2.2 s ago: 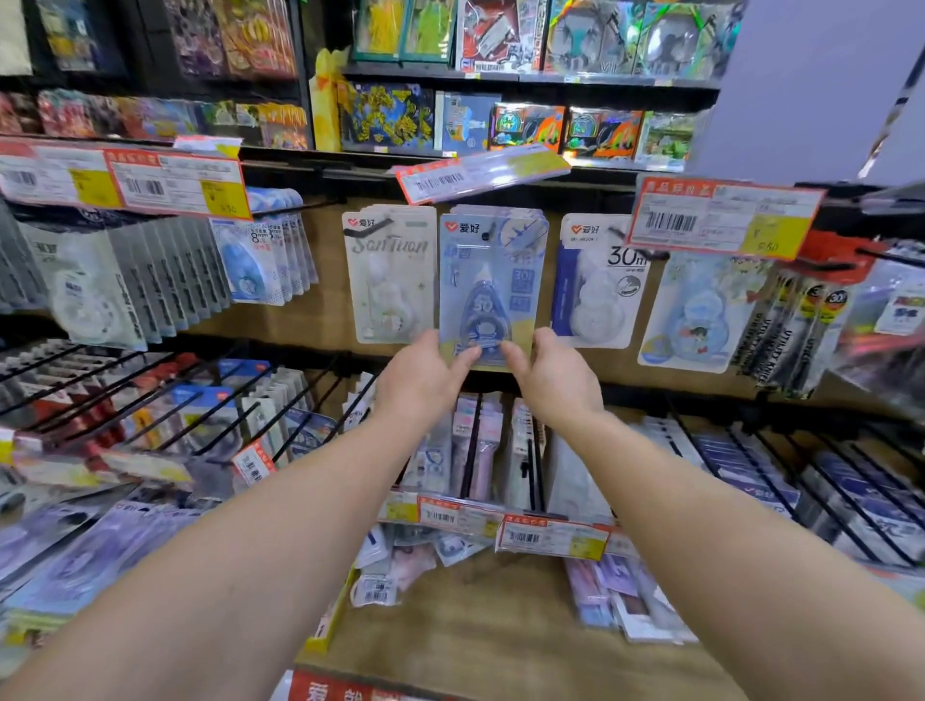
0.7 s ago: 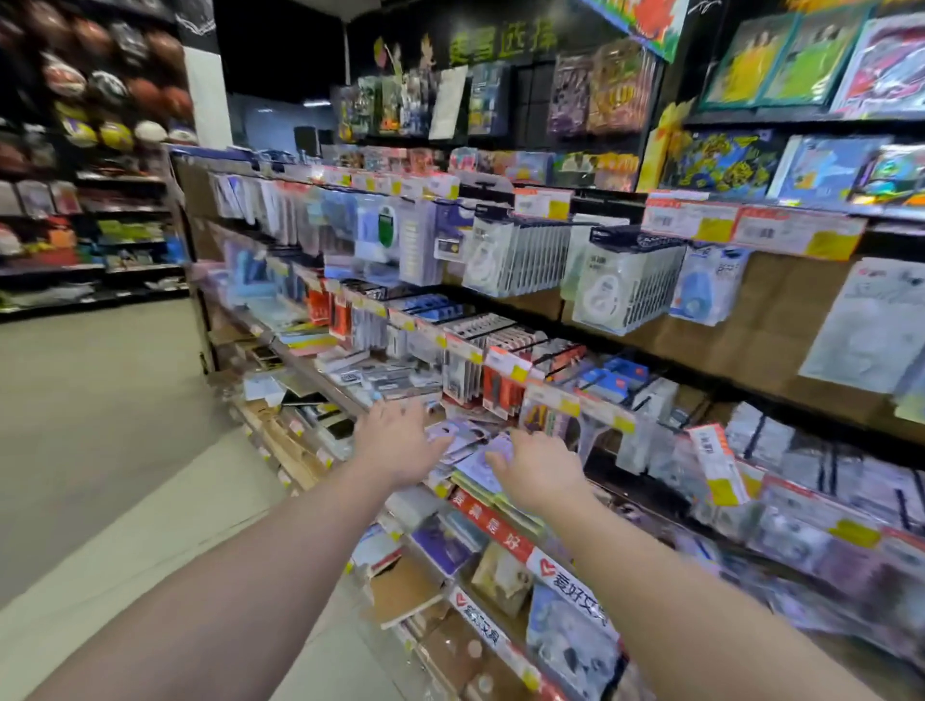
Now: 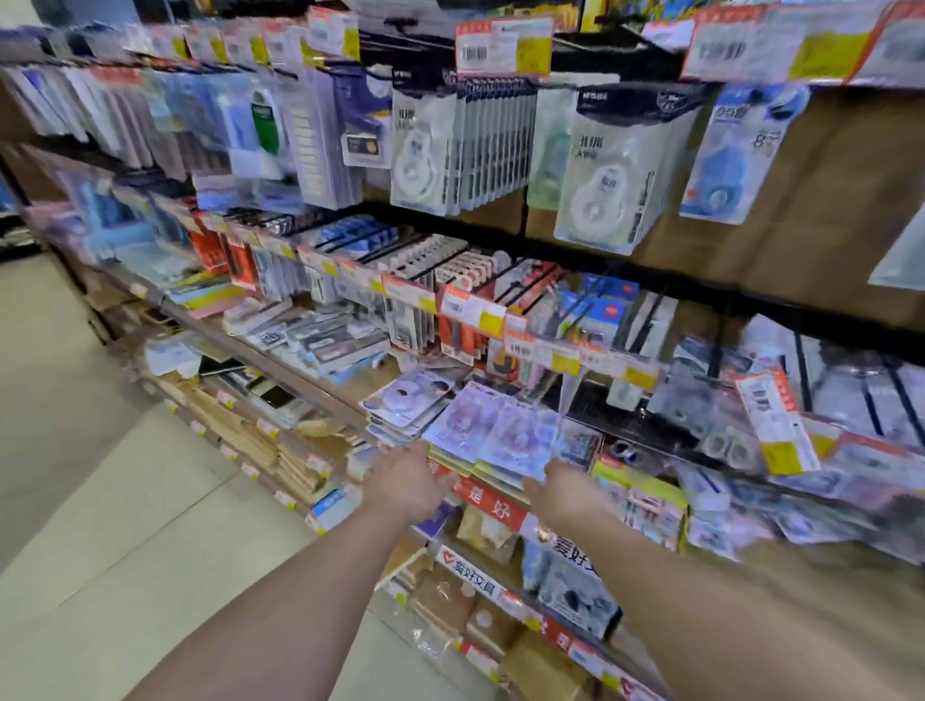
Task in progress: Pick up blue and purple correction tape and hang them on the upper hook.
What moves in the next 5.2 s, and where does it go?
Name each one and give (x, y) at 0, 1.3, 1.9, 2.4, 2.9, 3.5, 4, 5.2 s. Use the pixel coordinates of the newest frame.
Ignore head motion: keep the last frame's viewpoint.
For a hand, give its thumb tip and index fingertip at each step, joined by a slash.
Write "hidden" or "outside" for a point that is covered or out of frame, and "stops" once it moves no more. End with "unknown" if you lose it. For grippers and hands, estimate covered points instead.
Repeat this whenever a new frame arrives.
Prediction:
purple correction tape pack: (465, 421) (465, 420) (466, 413) (569, 497) (756, 567) outside outside outside
purple correction tape pack: (519, 437) (515, 427) (512, 424) (617, 539) (856, 681) outside outside outside
left hand: (456, 468)/(422, 448) (462, 427)/(443, 424) (453, 422)/(449, 418) (544, 504)/(545, 498) (707, 571)/(706, 552) (915, 406)/(903, 378) outside outside
right hand: (527, 472)/(548, 475) (524, 443)/(533, 461) (510, 447)/(522, 448) (602, 587)/(617, 570) outside outside outside outside

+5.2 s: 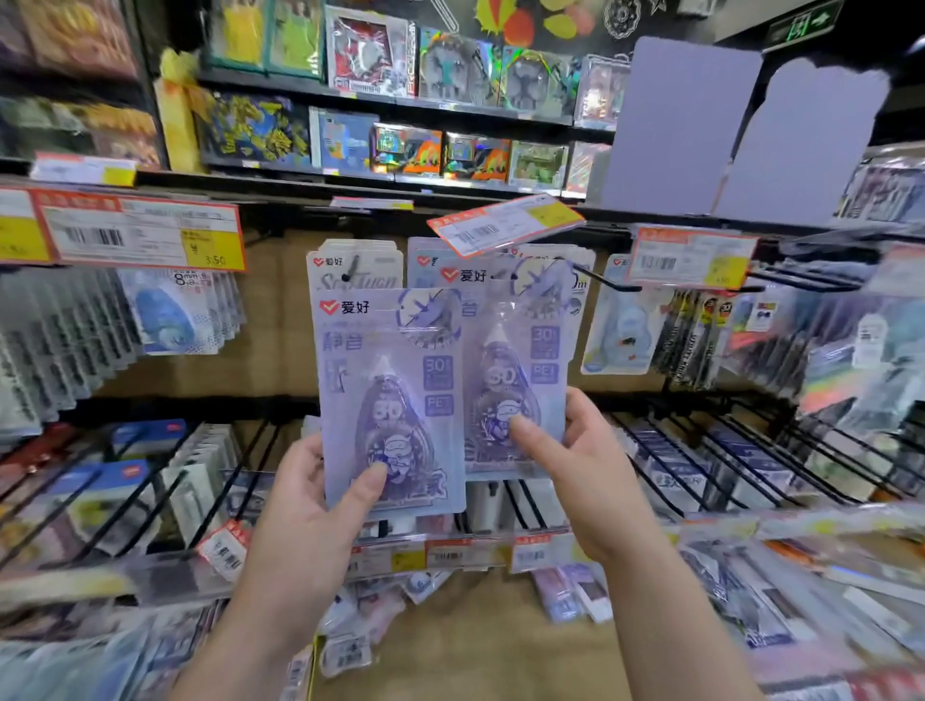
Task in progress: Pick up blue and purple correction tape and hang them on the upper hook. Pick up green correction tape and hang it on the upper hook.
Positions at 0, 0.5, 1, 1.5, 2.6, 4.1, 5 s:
purple correction tape pack: (390, 403) (387, 409) (377, 409) (354, 414) (475, 383) (459, 316) (430, 348)
purple correction tape pack: (513, 369) (509, 376) (491, 354) (465, 327) (464, 261) hidden hidden
left hand: (385, 462)/(371, 430) (383, 469)/(361, 441) (367, 469)/(352, 441) (341, 474)/(329, 446) (455, 455)/(438, 418) (448, 384)/(418, 402) outside
right hand: (507, 415)/(513, 385) (501, 421)/(505, 391) (485, 397)/(490, 393) (466, 365)/(473, 369) (490, 457)/(489, 438) (471, 377)/(488, 386) outside

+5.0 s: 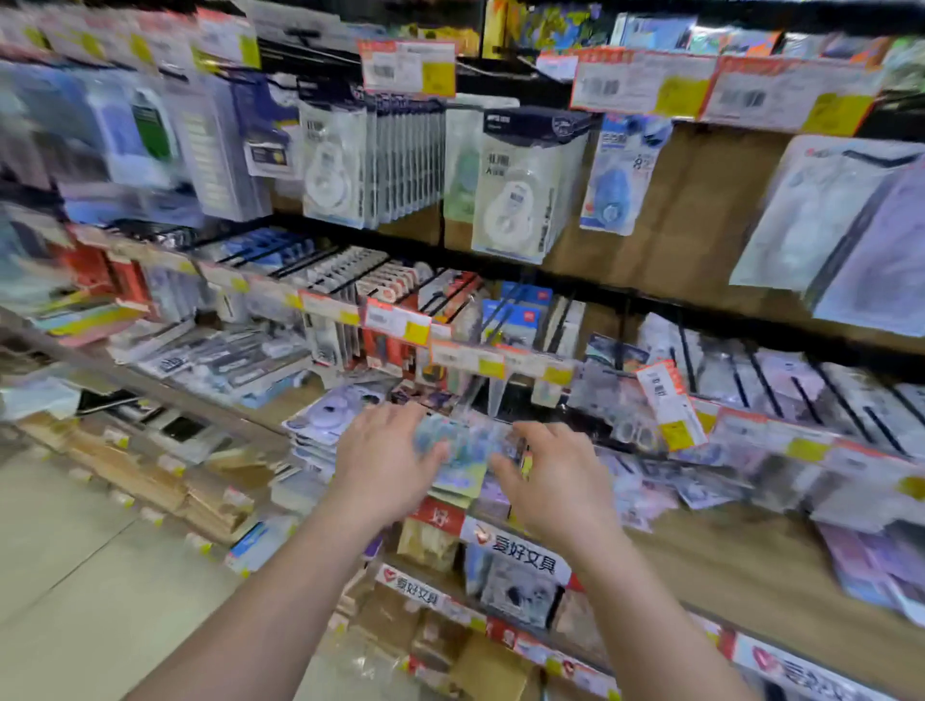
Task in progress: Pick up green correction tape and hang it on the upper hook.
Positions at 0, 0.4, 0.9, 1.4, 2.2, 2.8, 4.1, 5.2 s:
green correction tape pack: (434, 438) (434, 438) (434, 438) (402, 436) (385, 441) (383, 463) (823, 314) (834, 297)
green correction tape pack: (474, 451) (474, 451) (474, 451) (456, 455) (457, 453) (463, 477) outside outside
left hand: (446, 436)/(421, 407) (400, 474)/(382, 449) (394, 446)/(375, 432) (398, 441)/(368, 440) (385, 447)/(359, 439) (376, 489)/(363, 472) (833, 355)/(806, 338) (839, 341)/(810, 320)
right hand: (495, 446)/(514, 417) (462, 488)/(486, 472) (460, 460)/(484, 458) (455, 444)/(483, 462) (459, 454)/(477, 463) (467, 507)/(467, 486) outside outside

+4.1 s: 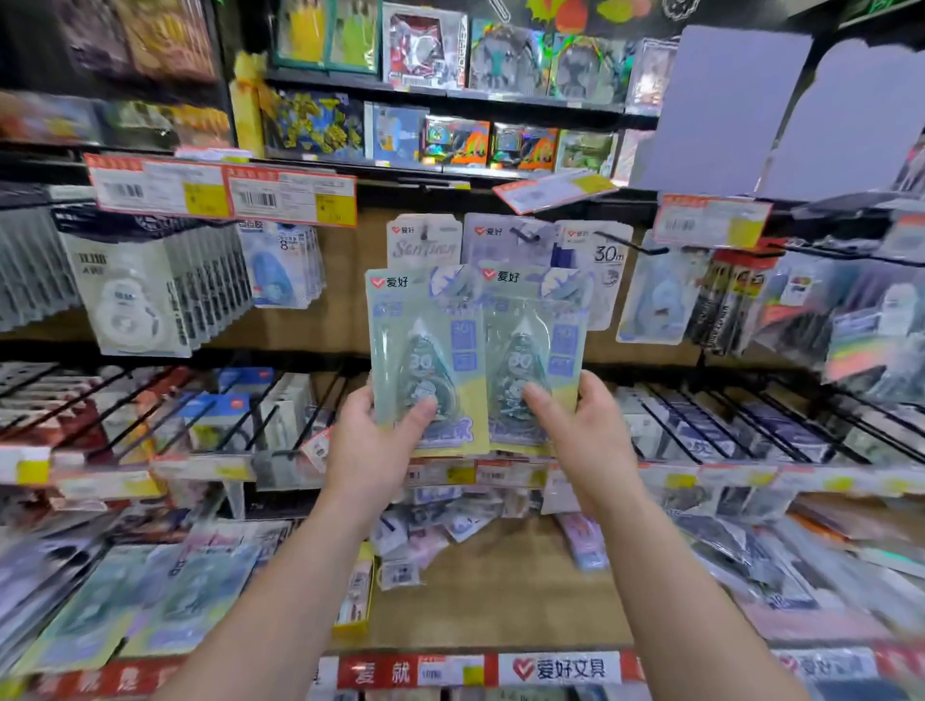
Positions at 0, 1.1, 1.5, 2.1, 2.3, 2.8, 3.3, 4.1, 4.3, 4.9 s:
green correction tape pack: (426, 361) (425, 347) (414, 353) (427, 356) (450, 355) (514, 337) (532, 320) (516, 302) (511, 294) (510, 298)
green correction tape pack: (533, 358) (529, 314) (516, 292) (513, 283) (511, 224) (511, 224) (511, 224) (511, 224) hidden hidden
left hand: (432, 397)/(411, 387) (435, 383)/(413, 369) (423, 387)/(403, 373) (435, 388)/(411, 374) (456, 390)/(433, 372) (505, 390)/(488, 359) (522, 366)/(506, 337) (505, 349)/(468, 304) (498, 341)/(469, 353) (465, 376)/(430, 366)
right hand: (525, 382)/(536, 373) (528, 332)/(544, 317) (516, 321)/(535, 336) (528, 325)/(558, 319) (528, 358)/(531, 358) (531, 394)/(538, 386) (550, 370)/(559, 368) (529, 346)/(538, 350) (523, 338)/(528, 338) (527, 371)/(557, 349)

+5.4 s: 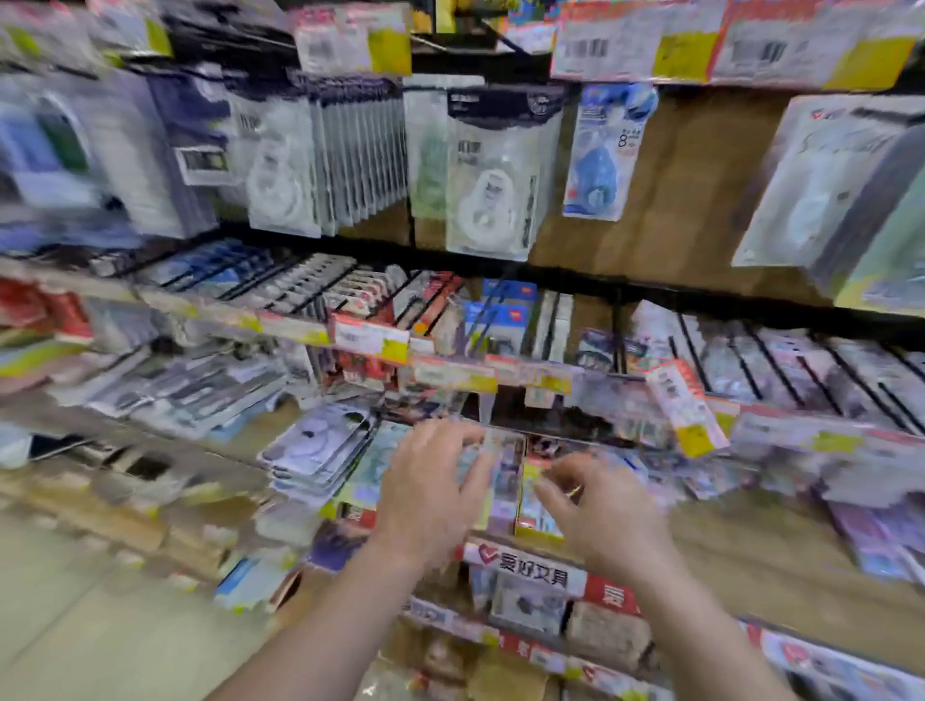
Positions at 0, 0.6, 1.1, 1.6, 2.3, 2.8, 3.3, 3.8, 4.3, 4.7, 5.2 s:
green correction tape pack: (376, 465) (376, 465) (390, 461) (380, 472) (396, 481) (522, 505) (770, 471) outside outside (924, 253) (904, 272)
green correction tape pack: (484, 474) (484, 474) (450, 474) (460, 481) (466, 483) (603, 542) outside outside outside outside outside
left hand: (485, 451)/(477, 443) (378, 477)/(362, 463) (382, 475)/(370, 464) (391, 480)/(354, 492) (388, 499)/(390, 496) (507, 526)/(500, 500) (729, 495)/(711, 462) (918, 350)/(877, 320) (910, 292)/(846, 261) (878, 296)/(817, 266) (869, 318)/(789, 291)
right hand: (532, 476)/(537, 481) (453, 491)/(478, 483) (458, 480)/(486, 478) (463, 485)/(495, 500) (465, 491)/(497, 499) (598, 558)/(623, 545) (897, 566)/(906, 548) outside outside outside outside

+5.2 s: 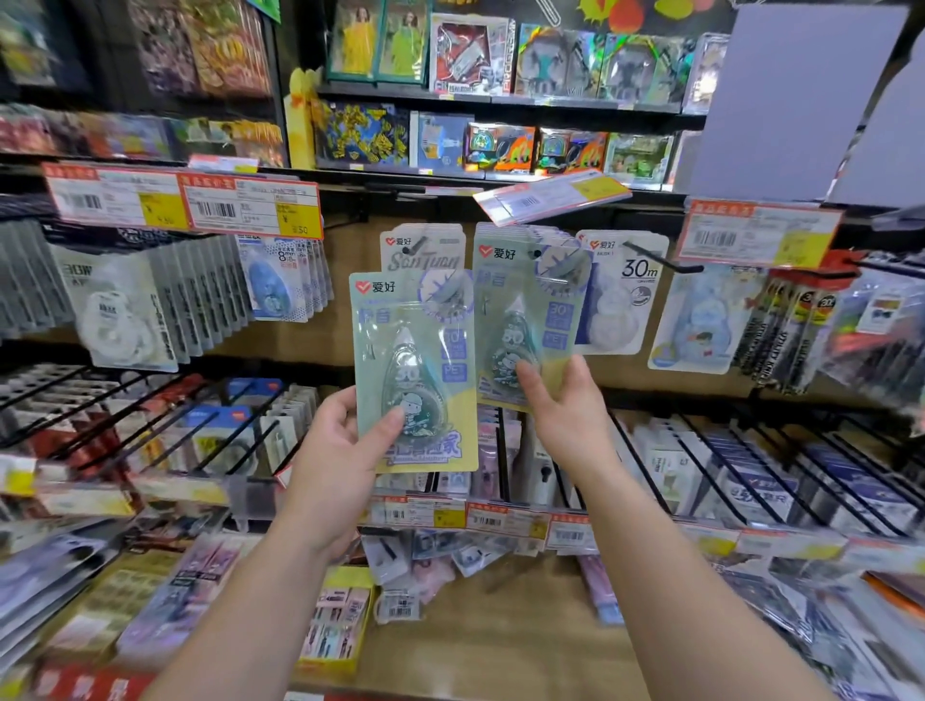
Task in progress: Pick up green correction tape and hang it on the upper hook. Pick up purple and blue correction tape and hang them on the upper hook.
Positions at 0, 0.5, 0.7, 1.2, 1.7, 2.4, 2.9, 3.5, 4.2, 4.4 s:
green correction tape pack: (413, 370) (408, 374) (423, 374) (479, 368) (536, 349) (533, 321) (526, 317) (491, 323) hidden hidden
green correction tape pack: (526, 318) (522, 307) (525, 308) (575, 250) (575, 250) (575, 250) (575, 250) hidden hidden hidden
left hand: (405, 409)/(385, 384) (393, 414)/(386, 393) (407, 414)/(399, 393) (459, 408)/(444, 384) (506, 390)/(489, 365) (511, 363)/(502, 350) (512, 368)/(478, 361) (322, 458)/(300, 426) outside outside
right hand: (520, 356)/(534, 356) (517, 345)/(536, 359) (520, 344)/(541, 359) (508, 412)/(514, 403) (539, 403)/(551, 402) (535, 375)/(545, 374) (533, 367)/(551, 383) (363, 484)/(416, 454) outside/(3, 591) outside/(6, 589)

